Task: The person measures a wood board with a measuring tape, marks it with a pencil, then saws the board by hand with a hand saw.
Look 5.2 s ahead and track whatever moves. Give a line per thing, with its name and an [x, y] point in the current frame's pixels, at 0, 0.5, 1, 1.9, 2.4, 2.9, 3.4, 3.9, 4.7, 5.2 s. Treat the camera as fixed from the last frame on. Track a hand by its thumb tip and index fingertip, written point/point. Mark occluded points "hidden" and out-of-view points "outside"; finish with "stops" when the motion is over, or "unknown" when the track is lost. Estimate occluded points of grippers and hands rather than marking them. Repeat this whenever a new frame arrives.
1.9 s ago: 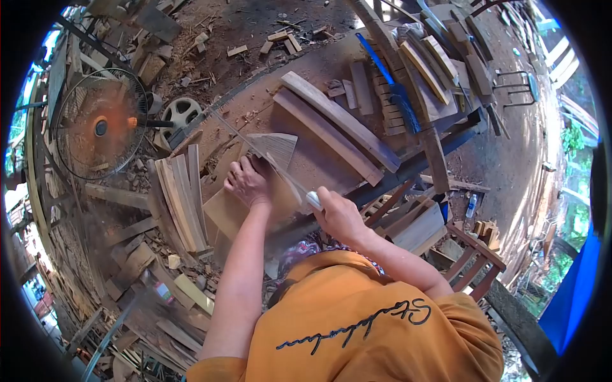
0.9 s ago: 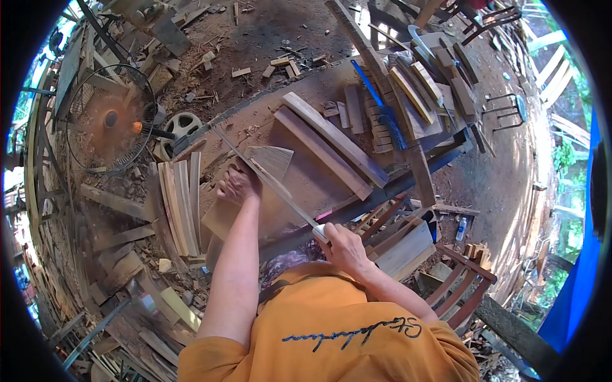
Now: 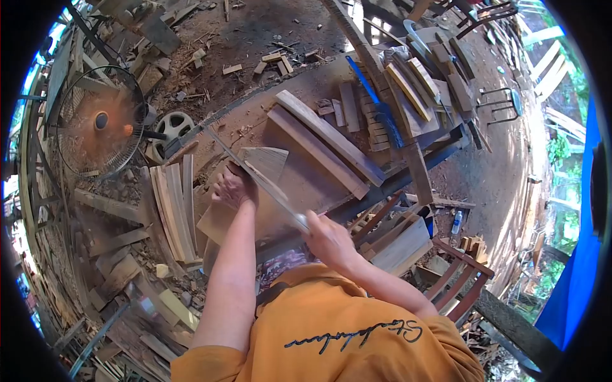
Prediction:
long hand saw with white and black handle: [265, 184] [275, 193] [279, 196] [264, 170] [310, 181] [333, 175] [334, 141] [332, 130] [287, 196] [298, 209]
left hand: [234, 163]/[232, 170] [233, 164]/[232, 170] [233, 163]/[232, 171] [244, 163]/[237, 167] [241, 162]/[235, 168] [265, 173]/[253, 169] [246, 163]/[240, 166] [243, 165]/[239, 167] [241, 170]/[230, 171] [241, 169]/[231, 172]
right hand: [307, 227]/[309, 219] [315, 233]/[318, 226] [313, 233]/[316, 224] [299, 218]/[305, 208] [336, 238]/[346, 234] [352, 234]/[361, 235] [365, 199]/[369, 196] [363, 176]/[369, 177] [325, 237]/[333, 231] [327, 240]/[334, 233]

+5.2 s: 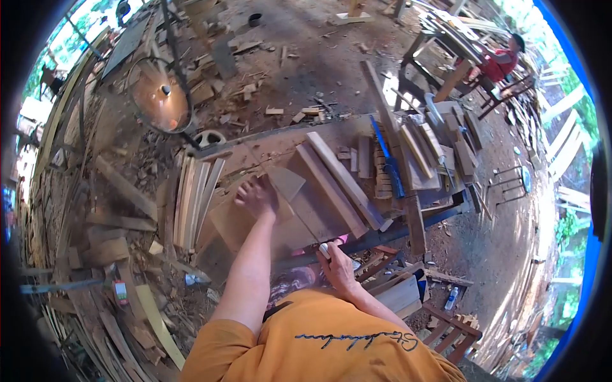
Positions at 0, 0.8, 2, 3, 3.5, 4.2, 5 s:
long hand saw with white and black handle: [301, 220] [294, 215] [291, 214] [285, 202] [295, 207] stops
right hand: [319, 254]/[327, 249] [308, 246]/[314, 241] [315, 260]/[321, 252] [315, 252]/[321, 246] [316, 243]/[322, 238] [314, 248]/[322, 242] [315, 248]/[321, 243]

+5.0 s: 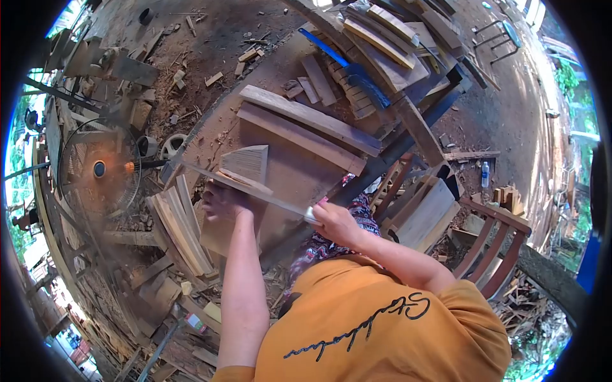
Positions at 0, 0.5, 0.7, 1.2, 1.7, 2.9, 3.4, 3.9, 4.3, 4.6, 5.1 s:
long hand saw with white and black handle: [263, 197] [249, 190] [249, 188] [265, 194] [247, 187] [256, 195] [244, 195] [236, 192] [242, 193] [235, 192] [253, 200]
right hand: [312, 223]/[316, 215] [302, 217]/[305, 211] [299, 214]/[302, 208] [312, 220]/[316, 212] [304, 212]/[308, 205] [322, 229]/[320, 216] [301, 224]/[299, 213] [293, 219]/[288, 208] [287, 218]/[285, 205] [280, 217]/[280, 204] [291, 224]/[291, 210]

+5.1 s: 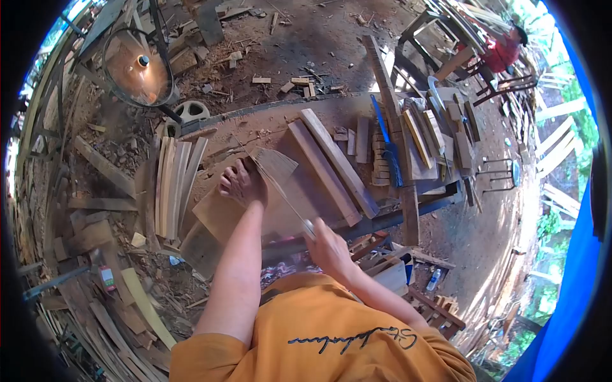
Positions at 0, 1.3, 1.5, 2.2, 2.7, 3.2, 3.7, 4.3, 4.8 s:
long hand saw with white and black handle: [284, 197] [268, 177] [281, 190] [257, 155] [282, 182] [290, 187] [296, 193] [285, 183] [302, 185]
left hand: [247, 164]/[240, 165] [248, 163]/[242, 166] [249, 164]/[243, 165] [252, 162]/[246, 162] [249, 154]/[244, 161] [248, 155]/[244, 162] [247, 157]/[242, 161] [252, 155]/[247, 159] [259, 156]/[250, 158]
right hand: [304, 231]/[310, 221] [290, 210]/[295, 202] [308, 232]/[311, 222] [283, 201]/[288, 189] [301, 224]/[309, 211] [313, 234]/[319, 220] [323, 239]/[327, 227] [312, 237]/[318, 229] [330, 245]/[336, 237]

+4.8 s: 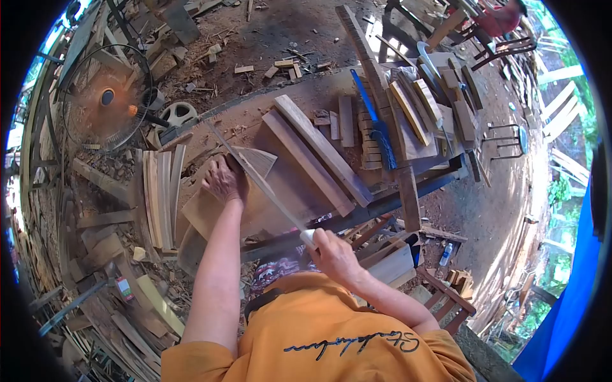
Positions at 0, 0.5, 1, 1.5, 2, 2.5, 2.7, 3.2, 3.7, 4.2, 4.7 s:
long hand saw with white and black handle: [267, 191] [265, 195] [249, 159] [276, 138] [330, 133] stops
small hand saw with blue handle: [375, 117] [375, 117] [375, 117] [375, 117] [375, 117] [375, 117] [374, 115] [377, 119] [305, 157] [278, 205] [274, 201]
left hand: [231, 158]/[224, 160] [232, 159]/[226, 160] [237, 161]/[235, 160] [239, 158]/[235, 160] [250, 157]/[237, 159] [247, 157]/[233, 161] [225, 155]/[217, 165] [227, 154]/[217, 164] [297, 184]/[299, 174] [287, 241]/[293, 220] [228, 208]/[230, 201]
right hand: [312, 247]/[317, 239] [299, 242]/[303, 230] [271, 216]/[280, 210] [291, 199]/[304, 196] [349, 195]/[358, 185] [378, 170]/[393, 155] [376, 160]/[392, 144] [383, 157]/[393, 149] [333, 205]/[337, 195] [284, 261]/[294, 244] [292, 237]/[301, 230]

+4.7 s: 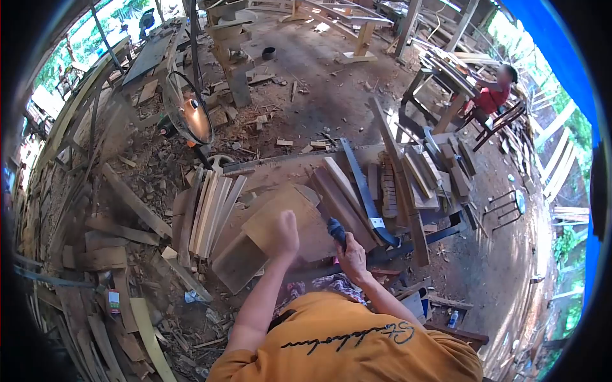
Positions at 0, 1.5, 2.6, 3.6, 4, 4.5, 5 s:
small hand saw with blue handle: [326, 216] [313, 204] [316, 207] [303, 197] [325, 198] [335, 209] [441, 179]
left hand: [292, 214]/[291, 213] [295, 186]/[286, 191] stops
right hand: [337, 241]/[344, 238] [327, 228]/[333, 223] [330, 224]/[332, 223] [321, 211]/[323, 209] [344, 215]/[347, 211] [352, 227]/[355, 217] [428, 195]/[427, 196]

